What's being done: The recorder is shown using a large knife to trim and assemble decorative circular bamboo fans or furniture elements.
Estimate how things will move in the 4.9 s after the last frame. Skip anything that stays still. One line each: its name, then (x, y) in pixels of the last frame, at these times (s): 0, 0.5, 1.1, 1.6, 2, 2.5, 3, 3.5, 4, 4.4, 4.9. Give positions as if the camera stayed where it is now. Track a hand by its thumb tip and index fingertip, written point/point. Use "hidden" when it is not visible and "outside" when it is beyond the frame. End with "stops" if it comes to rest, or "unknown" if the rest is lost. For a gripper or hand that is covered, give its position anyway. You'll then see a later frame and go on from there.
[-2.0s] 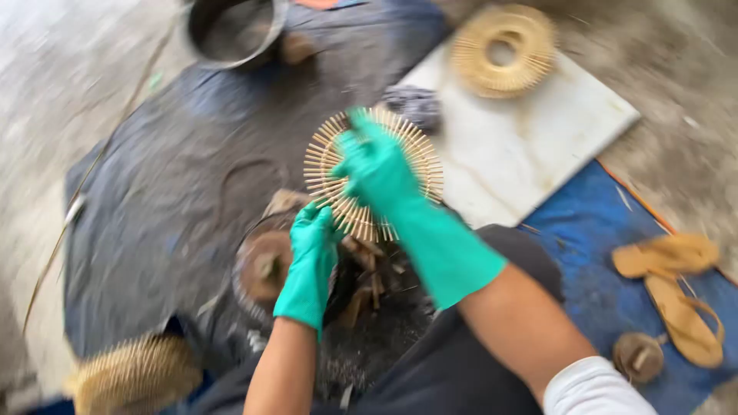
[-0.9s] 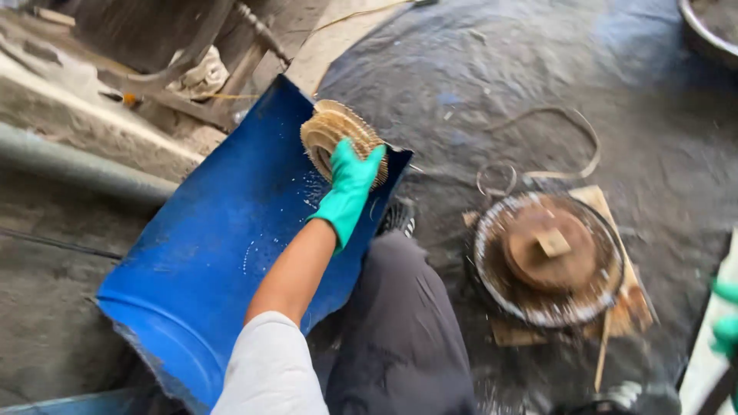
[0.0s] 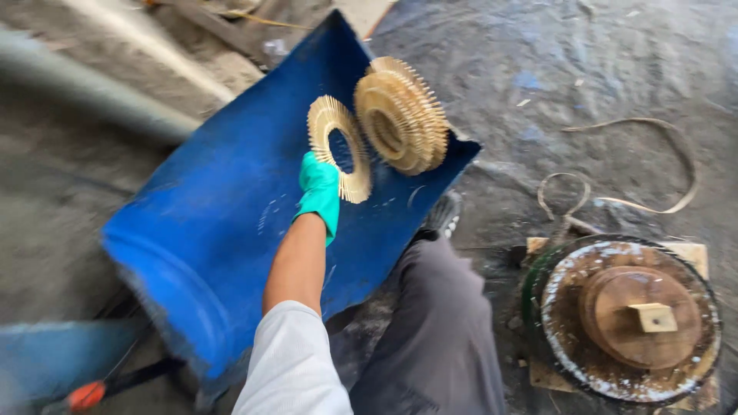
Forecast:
spoked bamboo ring: (339, 149) (398, 130) outside outside outside outside outside outside outside outside outside
long dark knife: outside (728, 412) outside outside outside outside outside outside outside outside outside
left hand: (326, 160)/(323, 152) (329, 173)/(334, 153) (662, 264)/(685, 241) (705, 261)/(725, 234) (709, 265)/(732, 240) (725, 289)/outside (711, 260)/(731, 225) (722, 269)/outside (722, 275)/outside (715, 265)/(733, 234) (737, 290)/outside

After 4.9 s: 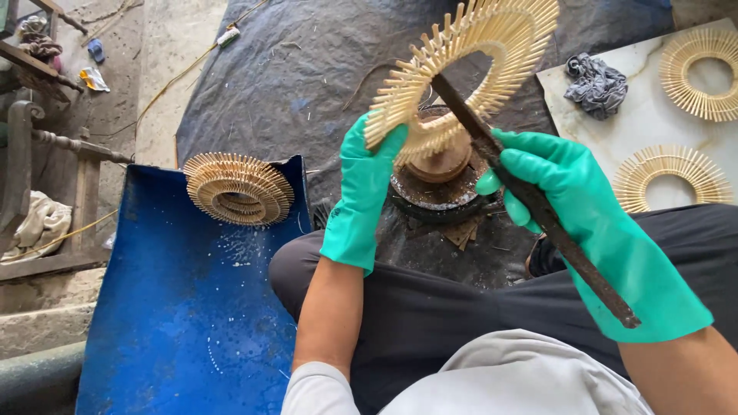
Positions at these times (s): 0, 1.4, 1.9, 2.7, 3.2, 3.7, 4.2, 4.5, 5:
spoked bamboo ring: (462, 76) (446, 72) (444, 69) (440, 59) (436, 56) (453, 72) (450, 78) (445, 72) (449, 79)
long dark knife: (532, 198) (519, 217) (513, 200) (531, 193) (518, 202) (514, 200) (519, 202) (531, 222) (517, 204)
left hand: (403, 130)/(393, 109) (391, 123)/(380, 105) (393, 129)/(380, 110) (390, 123)/(369, 102) (381, 121)/(366, 104) (390, 126)/(376, 108) stops
right hand: (507, 157)/(489, 141) (490, 180)/(476, 163) (494, 167)/(479, 152) (513, 150)/(490, 137) (487, 170)/(471, 153) (489, 172)/(475, 156) (497, 162)/(479, 142) (495, 171)/(478, 153) (495, 163)/(477, 146)

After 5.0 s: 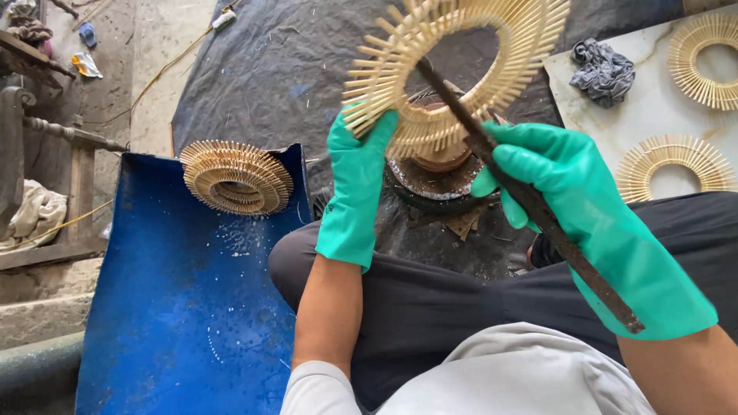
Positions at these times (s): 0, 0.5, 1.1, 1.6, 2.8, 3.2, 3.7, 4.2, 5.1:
spoked bamboo ring: (455, 65) (454, 53) (454, 65) (469, 71) (448, 69) (446, 64) (433, 73) (408, 174) (393, 159)
long dark knife: (526, 195) (523, 205) (526, 210) (528, 198) (519, 188) (523, 201) (604, 173) (493, 172) hidden
left hand: (393, 116)/(379, 95) (386, 112)/(373, 95) (388, 117)/(373, 99) (400, 121)/(383, 98) (390, 123)/(375, 101) (384, 124)/(370, 104) (378, 126)/(364, 109) (388, 225)/(396, 203) (344, 182)/(336, 179)
right hand: (504, 153)/(485, 134) (497, 165)/(481, 147) (497, 166)/(479, 149) (501, 156)/(482, 139) (500, 150)/(482, 133) (497, 168)/(479, 153) (570, 133)/(552, 108) (485, 179)/(500, 159) (430, 145)/(455, 144)

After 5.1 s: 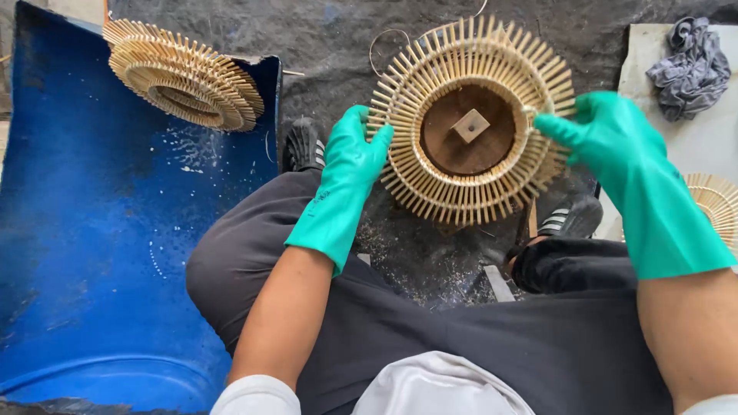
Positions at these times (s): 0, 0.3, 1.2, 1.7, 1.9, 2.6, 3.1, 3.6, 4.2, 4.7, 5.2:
spoked bamboo ring: (470, 123) (465, 125) (461, 148) (461, 147) (457, 154) (452, 133) (455, 139) (456, 138) (445, 153) (449, 154) (449, 162)
round wooden turntable mould: (468, 128) (468, 128) (468, 128) (468, 128) (468, 128) (450, 136) (454, 139) (452, 140) (440, 155) (447, 154) (446, 160)
left hand: (391, 130)/(381, 119) (382, 128)/(370, 115) (440, 116)/(423, 115) (430, 126)/(433, 98) (422, 131)/(423, 109) (403, 126)/(400, 108) (383, 130)/(357, 102) (419, 112)/(415, 83) (405, 136)/(397, 115) (400, 147)/(402, 126) (452, 115)/(430, 121)
right hand: (535, 127)/(564, 129) (532, 124)/(560, 133) (487, 124)/(520, 138) (488, 112)/(516, 128) (479, 117)/(511, 130) (542, 67)/(551, 76) (550, 116)/(553, 132) (543, 132)/(557, 144) (508, 111)/(533, 95) (476, 121)/(510, 138) (461, 119)/(493, 131)

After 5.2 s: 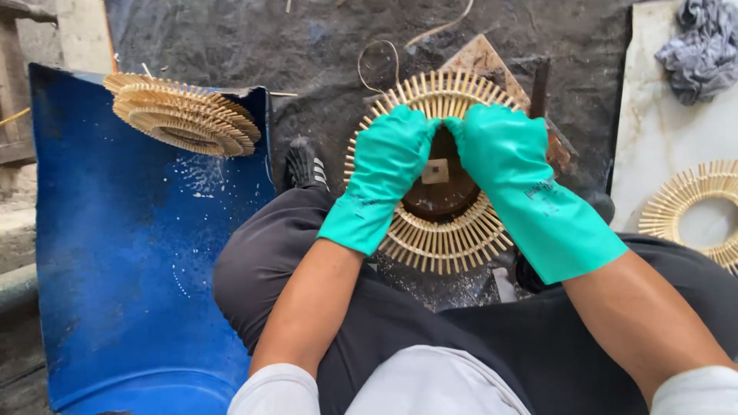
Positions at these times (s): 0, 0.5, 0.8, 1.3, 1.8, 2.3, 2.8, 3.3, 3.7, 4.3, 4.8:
spoked bamboo ring: (441, 172) (436, 157) (441, 154) (438, 149) (436, 154) (440, 156) (445, 145) (456, 143) stops
long dark knife: (539, 92) (539, 92) (539, 92) (539, 92) (539, 92) (541, 156) (569, 172) outside (630, 367) (616, 378) (619, 365)
round wooden turntable mould: (436, 172) (429, 164) (432, 161) (431, 161) (434, 157) (440, 156) (444, 148) (461, 152) (464, 159) (464, 155) (467, 161)
left hand: (438, 125)/(417, 132) (363, 141)/(339, 119) (369, 157)/(345, 130) (365, 154)/(343, 130) (460, 186)/(429, 124) (448, 201)/(443, 131) (451, 192)/(447, 122) (455, 181)/(452, 113) (464, 186)/(461, 116) (466, 177)/(465, 111) (464, 186)/(471, 119)
right hand: (448, 127)/(483, 135) (516, 145)/(548, 116) (493, 146)/(530, 142) (493, 142)/(530, 132) (522, 125)/(535, 142) (517, 165)/(534, 166) (547, 167)/(551, 170) (638, 279)/(689, 208) (553, 245)/(544, 216) (562, 261)/(550, 235) (560, 258)/(550, 235)

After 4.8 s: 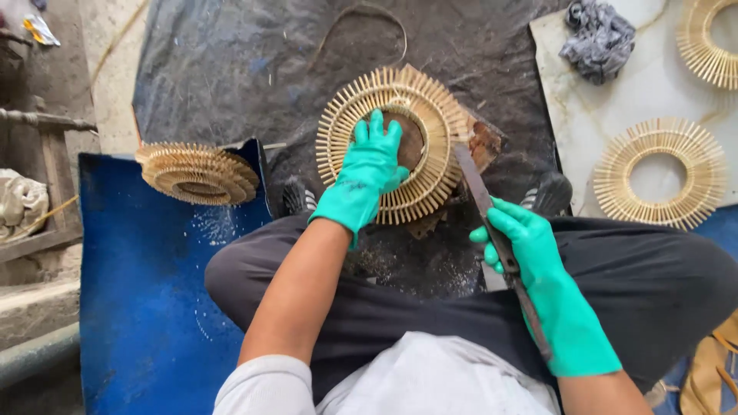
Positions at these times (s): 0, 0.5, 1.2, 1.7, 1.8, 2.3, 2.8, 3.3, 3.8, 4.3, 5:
spoked bamboo ring: (391, 144) (392, 147) (401, 151) (400, 150) (397, 152) (405, 154) (403, 154) (399, 151) stops
long dark knife: (503, 248) (496, 240) (485, 232) (504, 237) (505, 243) (485, 233) (522, 242) (512, 245) (505, 242) (489, 240) (504, 231)
round wooden turntable mould: (387, 145) (389, 148) (398, 152) (397, 151) (394, 154) (400, 156) (398, 154) stops
left hand: (404, 175)/(394, 121) (408, 177)/(403, 132) (419, 178)/(392, 124) (412, 181)/(397, 125) (409, 184)/(401, 127) (420, 182)/(395, 124) (415, 183)/(395, 125) (416, 180)/(390, 126) (412, 181)/(397, 127) stops
right hand: (494, 213)/(488, 200) (493, 208)/(488, 195) (478, 201)/(472, 186) (500, 204)/(496, 189) (501, 207)/(496, 191) (476, 202)/(472, 187) (514, 208)/(511, 193) (504, 213)/(499, 200) (500, 207)/(497, 191) (481, 205)/(478, 191) (495, 198)/(490, 183)

